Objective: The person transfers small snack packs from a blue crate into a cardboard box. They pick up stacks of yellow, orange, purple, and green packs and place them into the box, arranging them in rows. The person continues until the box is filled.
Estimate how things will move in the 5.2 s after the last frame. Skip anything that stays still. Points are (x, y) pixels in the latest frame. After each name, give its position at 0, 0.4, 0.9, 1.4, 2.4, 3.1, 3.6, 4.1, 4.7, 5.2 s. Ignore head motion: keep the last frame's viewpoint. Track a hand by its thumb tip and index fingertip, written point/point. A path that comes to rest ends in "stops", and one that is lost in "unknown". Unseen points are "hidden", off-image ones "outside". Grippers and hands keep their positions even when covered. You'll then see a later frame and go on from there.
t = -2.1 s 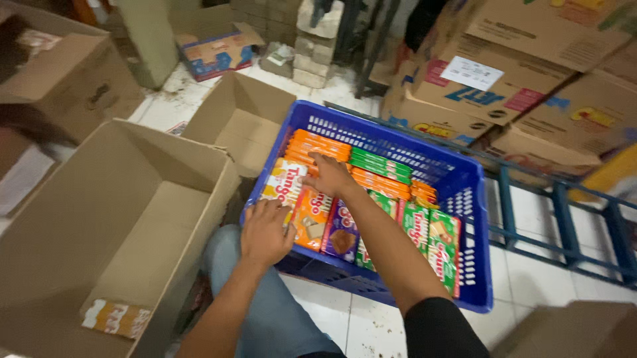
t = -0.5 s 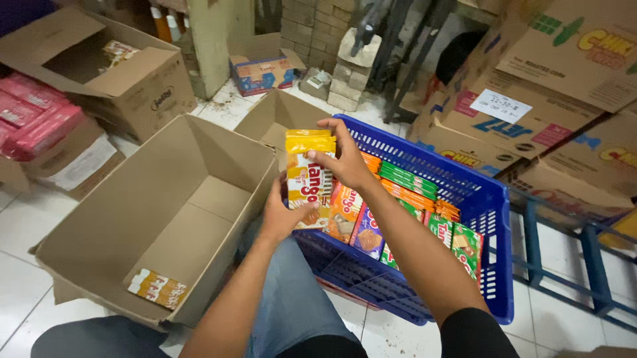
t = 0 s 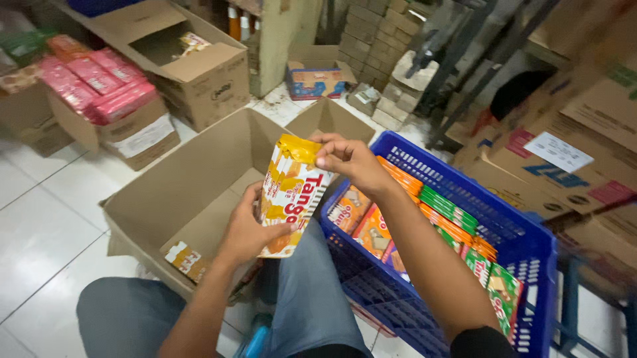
stack of yellow and white Tango wafer packs: (292, 196) (237, 216) (240, 213) (215, 201) (216, 254) (209, 251) (222, 257) (207, 264) (208, 240) (224, 243)
large open cardboard box: (209, 204) (209, 204) (209, 204) (209, 204) (223, 191) (225, 195) stops
left hand: (295, 230)/(271, 185) (232, 238)/(218, 193) (232, 243)/(216, 197) (222, 223)/(195, 197) (140, 221)/(108, 220) (144, 224)/(111, 219) (146, 230)/(111, 223) (140, 228)/(111, 222) (151, 220)/(100, 217) (271, 216)/(263, 188)
right hand: (317, 163)/(317, 159) (275, 168)/(276, 168) (274, 175)/(269, 172) (226, 187)/(229, 172) (201, 247)/(211, 231) (208, 257)/(206, 241) (217, 240)/(218, 230) (180, 253)/(182, 245) (195, 227)/(191, 224) (338, 257)/(329, 236)

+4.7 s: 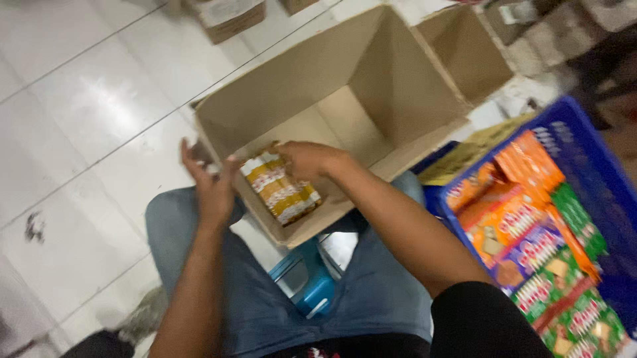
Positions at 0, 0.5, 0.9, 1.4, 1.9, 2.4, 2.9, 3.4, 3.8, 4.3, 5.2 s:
stack of yellow and white Tango wafer packs: (292, 183) (310, 194) stops
stack of orange Tango wafer packs: (506, 224) (506, 224) (506, 224) (496, 230) (511, 228) (539, 221) (540, 188) (335, 175) (276, 169) (279, 158) (307, 171)
left hand: (239, 154)/(185, 136) (412, 226)/(416, 185) (497, 251)/(489, 246) (494, 247)/(492, 227) (534, 264)/(492, 236) (552, 247)/(517, 228) (460, 165)/(443, 148) (325, 185)/(307, 147) (275, 165)/(284, 159) (304, 179)/(252, 147) (319, 202)/(273, 157)
right hand: (283, 168)/(276, 160) (457, 272)/(455, 244) (507, 258)/(505, 231) (495, 250)/(489, 216) (506, 253)/(506, 221) (563, 234)/(576, 233) (570, 204)/(546, 197) (341, 226)/(375, 152) (326, 214)/(330, 210) (327, 204)/(325, 203) (337, 160)/(338, 159)

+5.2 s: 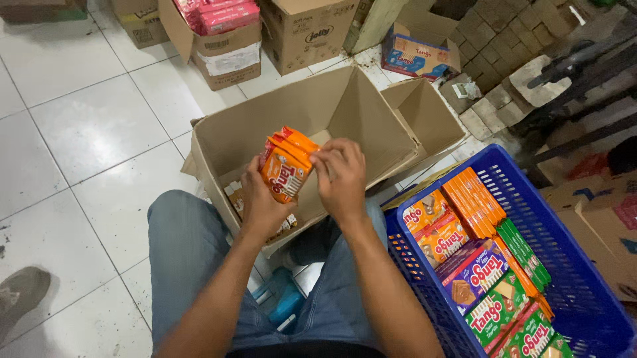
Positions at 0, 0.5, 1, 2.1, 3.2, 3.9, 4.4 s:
stack of orange Tango wafer packs: (288, 165) (295, 172) (279, 138) (290, 193) (297, 189) stops
large open cardboard box: (304, 154) (304, 154) (304, 154) (322, 166) (291, 157) (282, 152) (282, 152)
left hand: (294, 199)/(260, 156) (296, 203)/(273, 157) (286, 161)/(258, 113) (229, 120)/(222, 105) (231, 121)/(226, 103) (474, 296)/(472, 277) (474, 298)/(459, 275)
right hand: (312, 155)/(313, 155) (312, 147)/(313, 146) (277, 144)/(293, 119) (282, 183)/(291, 179) (371, 186)/(375, 188) (486, 286)/(507, 280) (473, 271)/(518, 275)

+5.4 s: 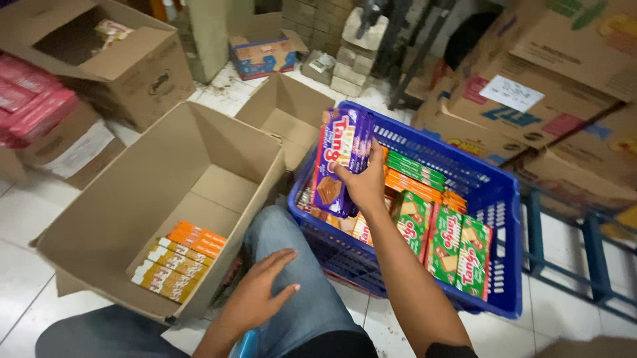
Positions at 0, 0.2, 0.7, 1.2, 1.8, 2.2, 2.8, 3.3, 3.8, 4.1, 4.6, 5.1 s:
stack of purple Tango wafer packs: (340, 161) (273, 149) (151, 177) (201, 199) (217, 224) (214, 225) (211, 220) stops
stack of green Tango wafer packs: (411, 225) (411, 225) (411, 225) (411, 225) (411, 225) (411, 225) (411, 225) (411, 225) (411, 225) (411, 225) (400, 220) (387, 219)
large open cardboard box: (164, 211) (164, 211) (164, 211) (188, 220) (182, 218) (178, 212) (176, 205) (191, 204) stops
left hand: (297, 287)/(297, 254) (234, 283)/(232, 263) (155, 225)/(147, 184) (192, 199)/(202, 184) (223, 228)/(229, 218) (241, 229)/(237, 223) (231, 231)/(232, 219) (245, 213)/(239, 212) (328, 249)/(326, 217) (332, 247)/(339, 224) stops
right hand: (334, 167)/(370, 139) (262, 165)/(295, 114) (175, 201)/(171, 155) (201, 169)/(210, 145) (198, 168)/(206, 144) (197, 169)/(205, 145) (197, 172)/(204, 153) (216, 154)/(210, 150) (334, 212)/(329, 202) (399, 234)/(431, 227) (403, 229)/(411, 222) (386, 222)/(409, 209)

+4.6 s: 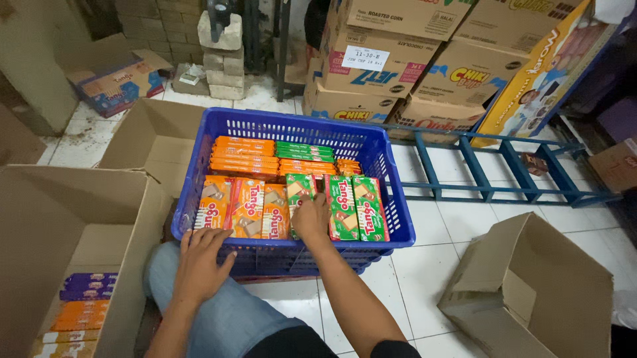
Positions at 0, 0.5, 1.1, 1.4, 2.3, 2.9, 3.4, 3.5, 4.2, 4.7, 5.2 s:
stack of green Tango wafer packs: (302, 202) (290, 206) (287, 199) (258, 171) (55, 240) (115, 259) (126, 264) (127, 265) (123, 264) (125, 267) (127, 259)
large open cardboard box: (70, 264) (70, 264) (70, 264) (70, 264) (70, 264) (7, 273) (2, 271) (4, 272) outside (0, 261) (0, 264)
left hand: (234, 255)/(231, 234) (232, 253)/(230, 231) (228, 253)/(226, 231) (225, 241)/(217, 221) (52, 247)/(65, 214) (109, 265)/(118, 244) (139, 255)/(132, 257) (123, 246)/(122, 245) (132, 245)/(134, 249) (147, 248)/(142, 256) (99, 238)/(85, 234)
right hand: (297, 210)/(305, 201) (280, 210)/(299, 191) (275, 196)/(294, 177) (244, 179)/(257, 161) (124, 203)/(94, 177) (114, 199)/(82, 182) (113, 201)/(79, 182) (114, 201)/(79, 183) (111, 202)/(79, 193) stops

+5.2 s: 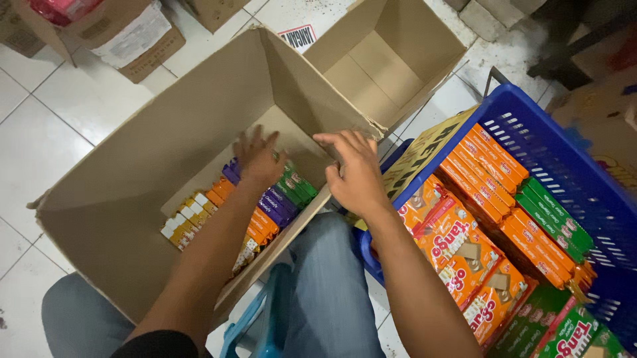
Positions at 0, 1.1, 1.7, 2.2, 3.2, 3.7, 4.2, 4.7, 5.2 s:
stack of green Tango wafer packs: (289, 181) (285, 173) (275, 174) stops
stack of green Tango wafer packs: (569, 333) (569, 333) (569, 333) (569, 333) (569, 333) (569, 333) (534, 323) (524, 308) (522, 245)
large open cardboard box: (209, 184) (209, 183) (211, 186) (214, 190) (250, 215) stops
left hand: (283, 152)/(274, 134) (259, 144)/(257, 136) (255, 144)/(250, 162) (219, 162)/(216, 186) (307, 252)/(311, 216) (400, 336)/(415, 295) (396, 334)/(416, 300) (393, 324)/(409, 298) (368, 329)/(392, 300)
right hand: (335, 165)/(314, 136) (335, 166)/(315, 138) (334, 167)/(314, 139) (336, 166)/(317, 137) (358, 167)/(351, 139) (529, 339)/(563, 328) outside (518, 343)/(572, 351) (500, 319)/(624, 300)

